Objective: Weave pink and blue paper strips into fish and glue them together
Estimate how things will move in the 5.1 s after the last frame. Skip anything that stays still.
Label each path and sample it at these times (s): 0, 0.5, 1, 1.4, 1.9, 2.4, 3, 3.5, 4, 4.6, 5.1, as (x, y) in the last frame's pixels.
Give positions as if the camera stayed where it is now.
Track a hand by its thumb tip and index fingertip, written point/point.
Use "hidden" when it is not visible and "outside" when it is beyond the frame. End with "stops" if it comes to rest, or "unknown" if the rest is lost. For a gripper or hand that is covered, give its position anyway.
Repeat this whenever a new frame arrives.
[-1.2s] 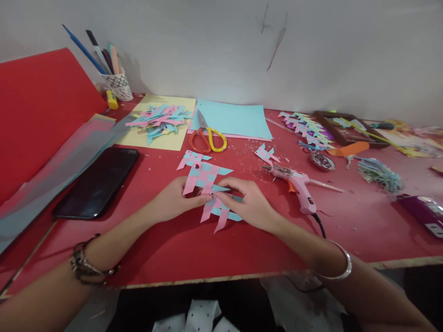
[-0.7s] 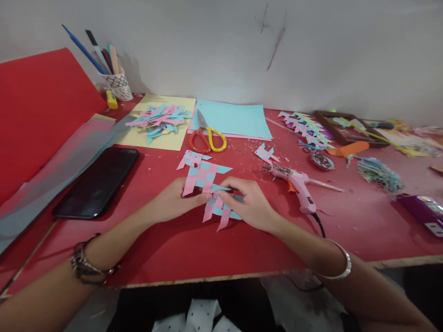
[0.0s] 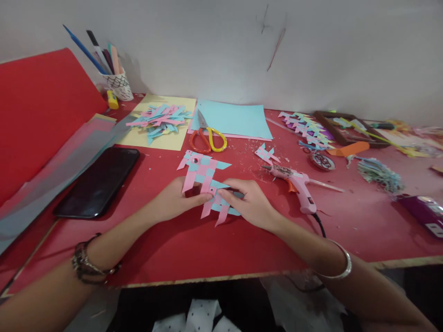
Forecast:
pink and blue woven paper fish: (208, 184) (206, 181) (198, 169) (198, 171) (189, 167) (186, 164) (184, 162) (182, 160) stops
pink hot glue gun: (296, 183) (296, 183) (296, 183) (296, 183) (296, 183) (296, 183) (285, 179) (296, 147) (291, 128) (269, 170) (265, 175)
left hand: (215, 194)/(216, 194) (213, 186)/(210, 188) (207, 177)/(203, 174) (210, 189)/(207, 186) (210, 184)/(197, 198) (204, 174)/(192, 193) (200, 171)/(186, 190) (197, 166)/(181, 186) (190, 161)/(176, 176) (193, 165)/(185, 167) (192, 165)/(183, 168)
right hand: (218, 190)/(225, 201) (220, 188)/(223, 198) (222, 185)/(223, 191) (219, 188)/(219, 191) (226, 180)/(225, 182) unknown

